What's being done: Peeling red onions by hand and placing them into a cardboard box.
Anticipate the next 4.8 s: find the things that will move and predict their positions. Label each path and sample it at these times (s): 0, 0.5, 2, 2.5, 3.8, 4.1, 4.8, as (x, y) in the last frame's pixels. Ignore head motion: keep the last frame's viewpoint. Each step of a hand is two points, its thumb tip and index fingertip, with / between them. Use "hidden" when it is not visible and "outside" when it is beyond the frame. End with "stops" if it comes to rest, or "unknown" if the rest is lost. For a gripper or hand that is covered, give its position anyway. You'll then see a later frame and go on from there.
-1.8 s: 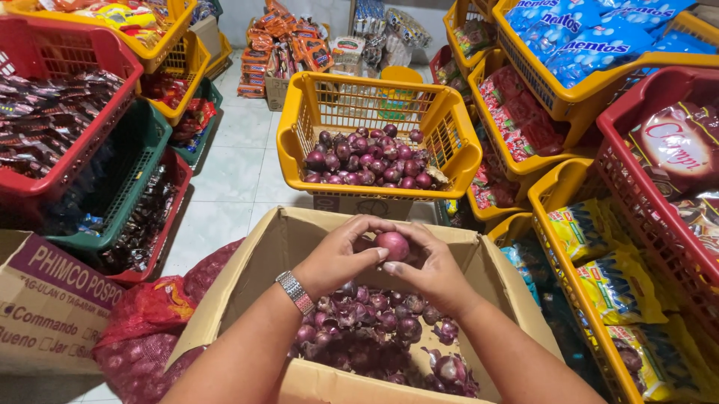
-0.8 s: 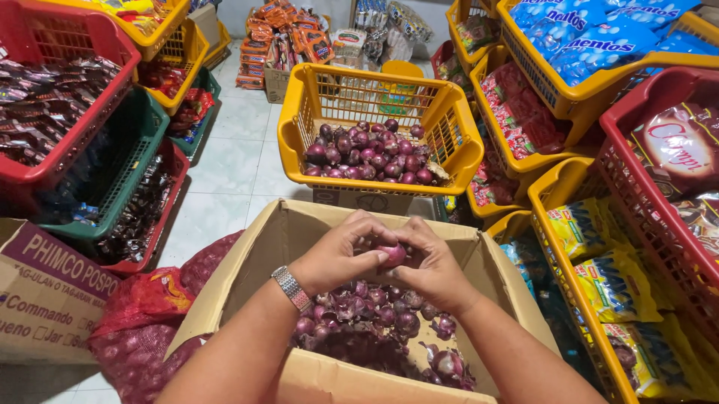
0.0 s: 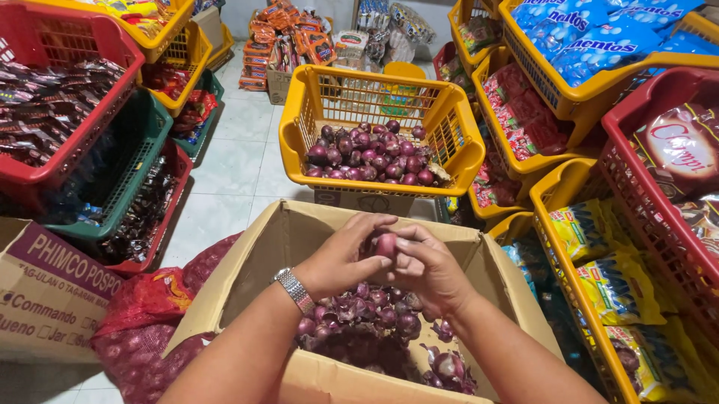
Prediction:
small red onion: (385, 246) (388, 253) (374, 156) hidden hidden hidden hidden
left hand: (384, 261)/(395, 219) (384, 271)/(396, 235) (379, 167)/(373, 147) (382, 259)/(389, 251) (354, 336)/(353, 316) (360, 304)/(374, 287) (349, 269)/(354, 251)
right hand: (402, 240)/(397, 233) (407, 245)/(404, 243) (400, 254)/(402, 246) (417, 313)/(404, 292) (378, 402)/(381, 388) (368, 382)/(362, 373) (369, 271)/(361, 271)

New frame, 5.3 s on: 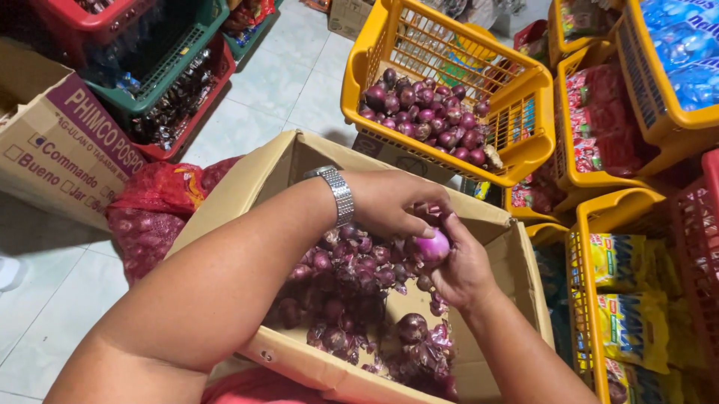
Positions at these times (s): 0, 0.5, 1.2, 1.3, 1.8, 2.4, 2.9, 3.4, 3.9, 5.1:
bright purple onion: (430, 246) (465, 204) (463, 205) (463, 207) (455, 169) (458, 199) (468, 215) (468, 207) (463, 212) (594, 309)
left hand: (428, 237)/(445, 214) (426, 233)/(450, 184) (456, 235)/(472, 187) (457, 236)/(473, 192) (447, 183)/(468, 170) (455, 222)/(472, 170) (453, 201)/(483, 182) (454, 210)/(473, 181) (435, 214)/(460, 176) (378, 269)/(393, 260)
right hand: (451, 211)/(423, 205) (500, 195)/(472, 179) (498, 194)/(489, 186) (496, 193)/(485, 177) (462, 236)/(456, 209) (476, 204)/(474, 188) (483, 211)/(479, 186) (446, 220)/(490, 176) (451, 233)/(455, 196) (585, 304)/(597, 295)

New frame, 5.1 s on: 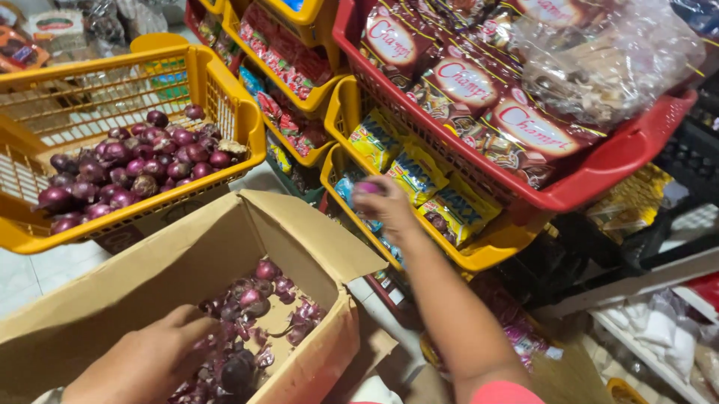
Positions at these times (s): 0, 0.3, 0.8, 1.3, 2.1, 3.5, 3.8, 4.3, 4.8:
bright purple onion: (368, 192) (431, 197) (424, 205) hidden hidden hidden hidden hidden hidden
large red onion: hidden hidden hidden hidden hidden (194, 309) (171, 301) (162, 286) (159, 284)
left hand: (201, 353)/(213, 327) (213, 374)/(235, 337) (210, 366)/(227, 337) (207, 344)/(219, 315) (228, 326)/(244, 296) (173, 305)/(176, 282) (156, 298)/(153, 263) (144, 281)/(152, 257) (154, 270)/(148, 257)
right hand: (359, 198)/(364, 181) (421, 201)/(428, 189) (413, 198)/(420, 192) (317, 371)/(280, 346) (241, 359)/(262, 342) (177, 289)/(178, 305) (161, 265)/(149, 297) (160, 265)/(146, 273) (154, 270)/(127, 258)

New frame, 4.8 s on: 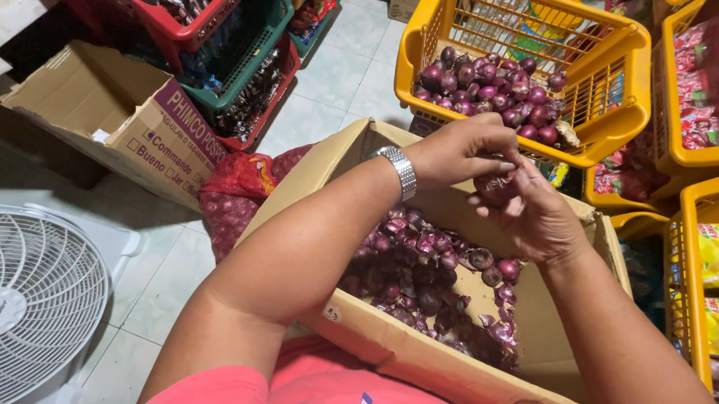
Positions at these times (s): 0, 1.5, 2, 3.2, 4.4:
large red onion: (497, 185) (516, 178) (523, 171) (529, 175) (526, 176)
left hand: (507, 173)/(513, 161) (521, 161)/(514, 150) (514, 140)/(504, 134) (515, 202)/(544, 149) (505, 194)/(552, 143)
right hand: (519, 176)/(495, 148) (556, 152)/(510, 153) (527, 170)/(543, 151) (505, 196)/(558, 136) (516, 201)/(535, 156)

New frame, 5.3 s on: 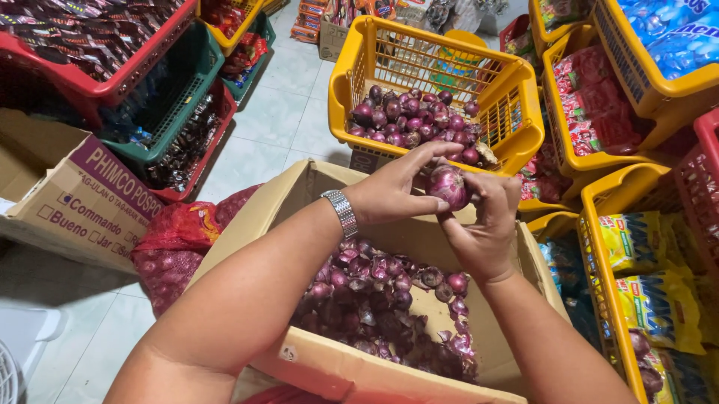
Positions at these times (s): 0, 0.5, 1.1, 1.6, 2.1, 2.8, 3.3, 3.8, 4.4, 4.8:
large red onion: (447, 187) (435, 184) (429, 186) (430, 189) (427, 193) (433, 187) (435, 185) (435, 190) (434, 173) (440, 197)
left hand: (446, 209)/(463, 148) (440, 205)/(456, 146) (428, 202)/(453, 152) (429, 204)/(452, 150) (432, 208)/(452, 156) (431, 206)/(458, 161) (430, 200)/(463, 156) (434, 203)/(457, 153) (433, 194)/(456, 146) (440, 211)/(466, 158)
right hand: (444, 212)/(463, 176) (447, 201)/(455, 170) (452, 185)/(452, 192) (452, 200)/(454, 188) (442, 196)/(446, 194) (452, 192)/(458, 183) (465, 188)/(464, 185) (451, 197)/(457, 195) (444, 199)/(444, 205) (452, 193)/(446, 173)

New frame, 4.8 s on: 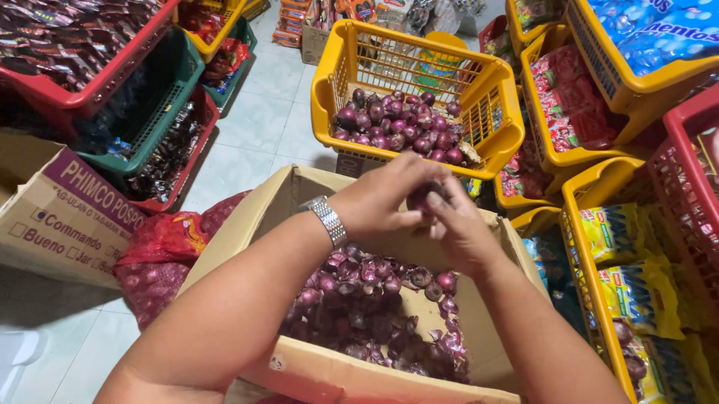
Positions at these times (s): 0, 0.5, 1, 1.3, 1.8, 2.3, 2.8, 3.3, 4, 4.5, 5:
large red onion: (424, 200) (421, 209) (409, 206) (406, 205) (369, 93) hidden hidden hidden hidden hidden hidden
small dark red onion: hidden hidden hidden hidden hidden hidden hidden hidden (408, 200) (423, 191) (413, 197)
left hand: (424, 214)/(446, 161) (413, 230)/(430, 185) (405, 226)/(410, 189) (406, 219)/(409, 188) (377, 129)/(352, 85) (372, 227)/(386, 217) (383, 266)/(403, 256) (395, 281)/(409, 271) (397, 216)/(416, 182) (415, 202)/(425, 179) (418, 173)/(413, 168)
right hand: (435, 195)/(429, 176) (439, 190)/(419, 197) (407, 215)/(401, 200) (415, 212)/(413, 195) (418, 236)/(421, 214) (410, 275)/(406, 265) (406, 317)/(386, 280) (398, 274)/(393, 271) (426, 194)/(409, 185) (442, 189)/(419, 180) (431, 190)/(411, 182)

